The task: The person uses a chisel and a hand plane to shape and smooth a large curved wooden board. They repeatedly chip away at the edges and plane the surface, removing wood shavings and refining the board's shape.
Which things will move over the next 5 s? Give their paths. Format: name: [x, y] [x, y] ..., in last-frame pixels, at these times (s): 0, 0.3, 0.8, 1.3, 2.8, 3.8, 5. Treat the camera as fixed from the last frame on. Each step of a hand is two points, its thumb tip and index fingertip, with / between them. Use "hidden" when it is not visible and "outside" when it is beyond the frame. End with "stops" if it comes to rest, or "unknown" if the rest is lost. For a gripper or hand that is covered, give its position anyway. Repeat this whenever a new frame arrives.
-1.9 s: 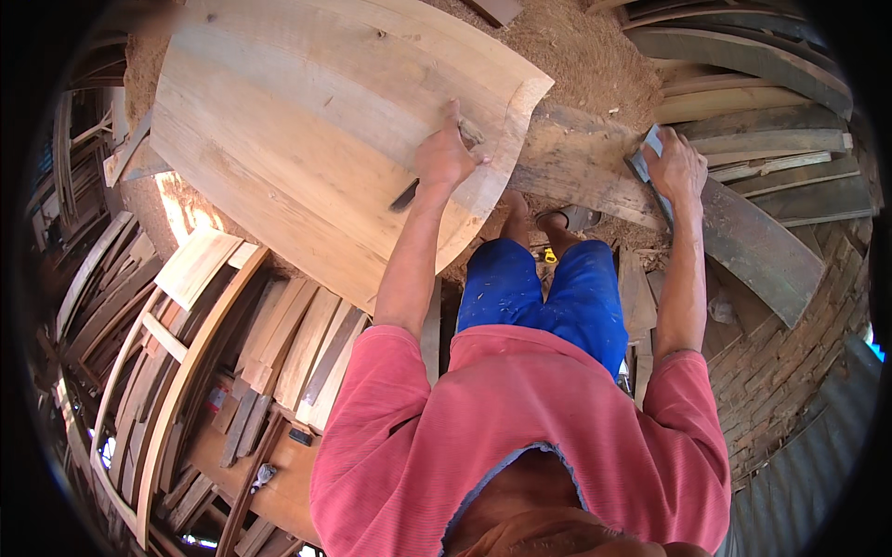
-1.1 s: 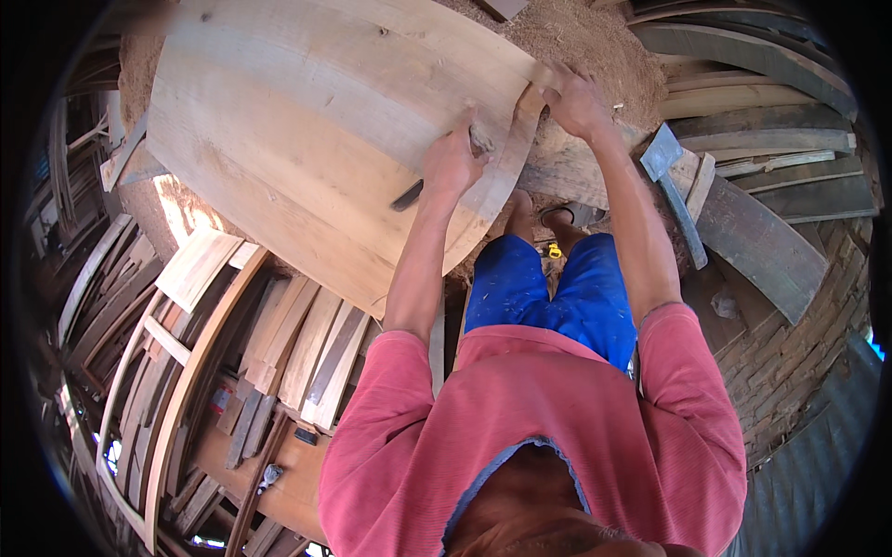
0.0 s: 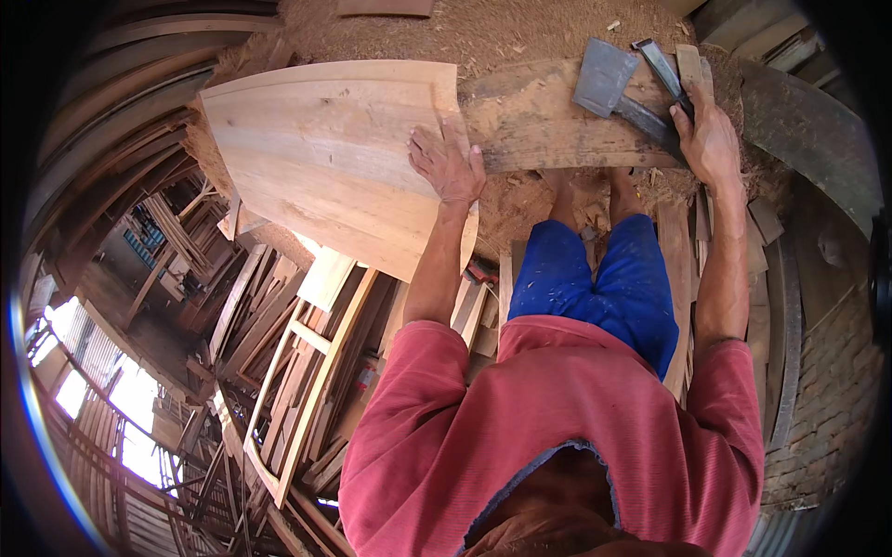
chisel with wooden handle: [677, 92] [678, 86] [683, 105] [550, 128] hidden hidden [560, 140]
left hand: [474, 148]/[442, 121] [467, 150]/[438, 123] [469, 146]/[439, 123] [461, 140]/[421, 116] [434, 153]/[396, 119] [436, 156]/[401, 122] [455, 148]/[428, 116]
right hand: [679, 106]/[688, 83] [679, 94]/[690, 80] [681, 110]/[693, 85] [560, 133]/[562, 116] [557, 277]/[565, 277] [565, 272]/[570, 273] [546, 273]/[551, 272]

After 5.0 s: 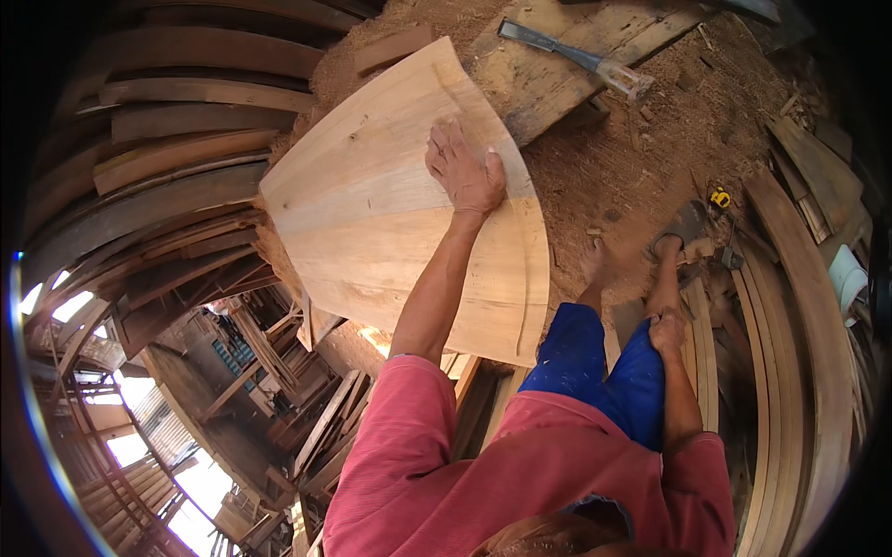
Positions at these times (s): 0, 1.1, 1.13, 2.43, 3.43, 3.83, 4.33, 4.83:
dark hand plane with crossbar: [730, 255] [730, 255] [730, 255] [720, 253] [479, 141] [477, 151] [476, 143] [456, 109]
left hand: [490, 153]/[448, 122] [462, 154]/[421, 128] [462, 153]/[421, 128] [475, 160]/[435, 130] [440, 158]/[409, 150] [432, 172]/[413, 158] stops
right hand: [655, 317]/[661, 315] [696, 313]/[697, 313] [697, 313]/[698, 314] [725, 249]/[719, 252] [512, 180]/[517, 108] [511, 184]/[511, 114] [511, 172]/[506, 104] [492, 140]/[488, 72]

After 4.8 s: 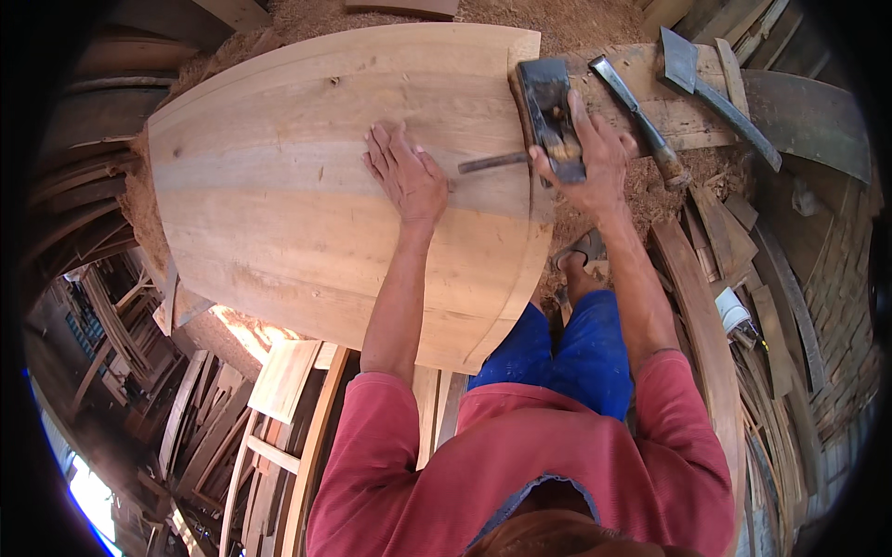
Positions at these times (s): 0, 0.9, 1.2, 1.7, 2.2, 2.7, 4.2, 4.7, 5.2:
dark hand plane with crossbar: [549, 120] [542, 110] [546, 51] [537, 50] [545, 50] [542, 81] [543, 135] [546, 52] [541, 45]
right hand: [536, 155]/[573, 93] [532, 144]/[566, 84] [528, 94]/[569, 38] [521, 78]/[554, 21] [525, 94]/[564, 38] [529, 114]/[563, 56] [526, 166]/[563, 103] [529, 82]/[566, 26] [526, 81]/[561, 23]

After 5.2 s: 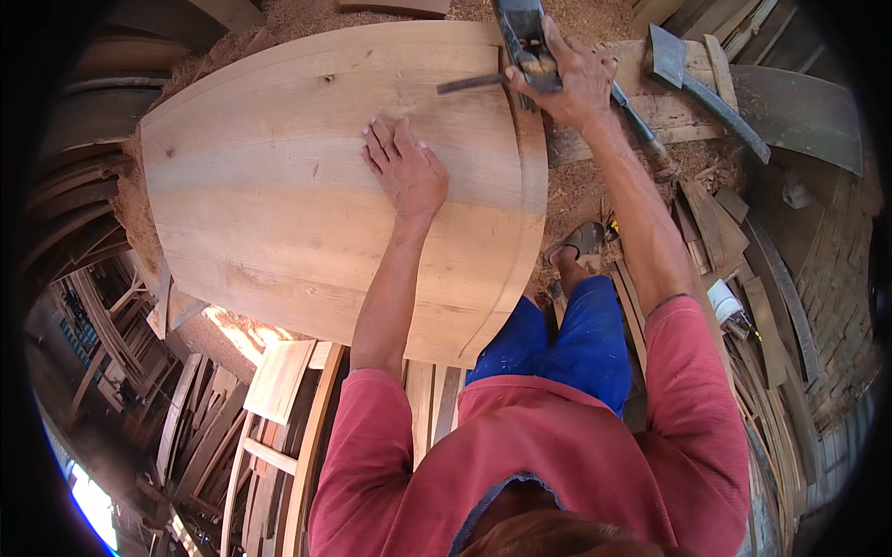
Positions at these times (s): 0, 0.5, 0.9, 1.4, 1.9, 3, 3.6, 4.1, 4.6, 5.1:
dark hand plane with crossbar: [528, 43] [548, 57] [590, 292] [620, 293] [625, 297] [554, 179] [545, 202] [545, 141] [549, 124] [548, 85]
left hand: [421, 144]/[400, 117] [416, 144]/[392, 117] [419, 144]/[369, 117] [476, 149]/[437, 121] [435, 32]/[421, 3] [425, 71]/[411, 48] [425, 70]/[411, 48] [428, 66]/[416, 44] stops
right hand: [513, 79]/[547, 21] [533, 68]/[567, 18] [638, 291]/[578, 270] [650, 304]/[614, 274] [654, 311]/[628, 276] [539, 211]/[576, 157] [529, 227]/[570, 174] [521, 167]/[566, 114] [523, 148]/[570, 103] [524, 109]/[567, 60]

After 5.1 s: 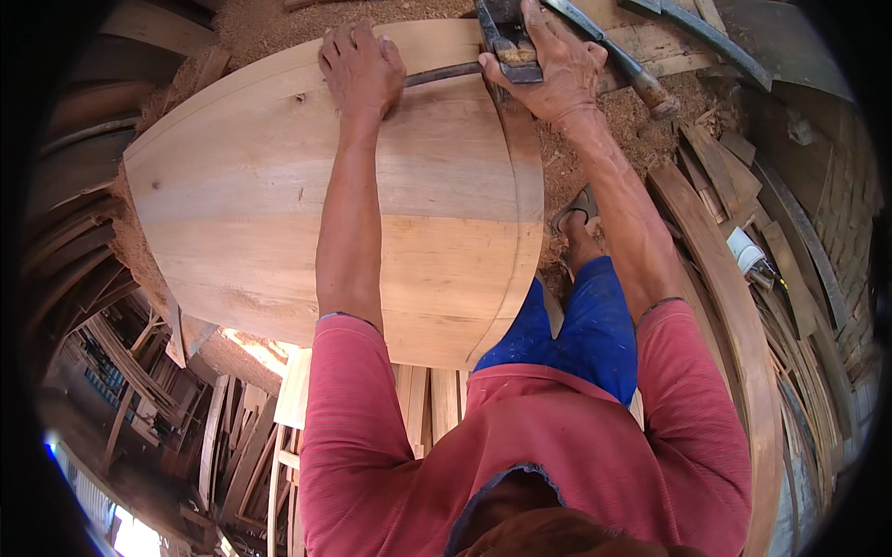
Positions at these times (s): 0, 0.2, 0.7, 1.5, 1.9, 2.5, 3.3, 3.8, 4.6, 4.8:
dark hand plane with crossbar: [509, 33] [534, 184] [540, 198] [607, 234] [627, 238] [636, 240] [510, 125] [515, 106] [587, 227] [586, 234]
left hand: [384, 40]/[367, 21] [378, 49]/[358, 32] [377, 47]/[358, 30] [497, 147]/[450, 104] [452, 91]/[414, 52] [430, 81]/[406, 38] [417, 25]/[416, 24] [409, 17]/[401, 10] [409, 33]/[380, 7] [438, 80]/[395, 43]
right hand: [488, 64]/[523, 3] [521, 216]/[550, 148] [529, 226]/[560, 163] [622, 248]/[627, 218] [645, 252]/[643, 223] [655, 254]/[650, 229] [503, 166]/[543, 96] [502, 138]/[535, 67] [601, 229]/[591, 221] [603, 233]/[591, 229]

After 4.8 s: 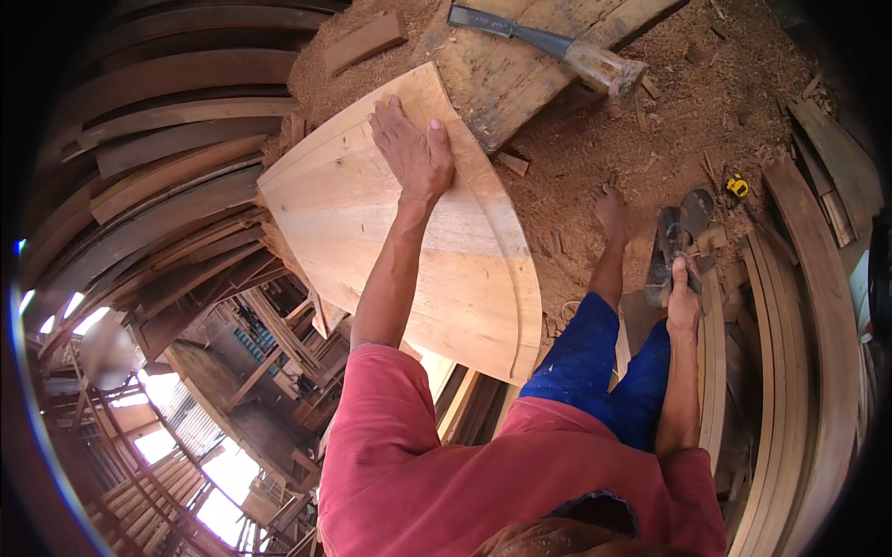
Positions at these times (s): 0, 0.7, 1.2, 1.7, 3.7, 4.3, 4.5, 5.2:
dark hand plane with crossbar: [666, 258] [754, 174] [735, 143] stops
left hand: [431, 120]/[387, 98] [414, 129]/[381, 96] [447, 109]/[407, 82] [524, 330]/[488, 311] outside outside outside [483, 307]/[443, 261]
right hand: [676, 260]/[674, 251] [747, 173]/[760, 171] [667, 300]/[674, 292] [694, 310]/[701, 301] [671, 307]/[683, 298] [661, 308]/[674, 298] [662, 308]/[675, 299] [670, 315]/[680, 308]

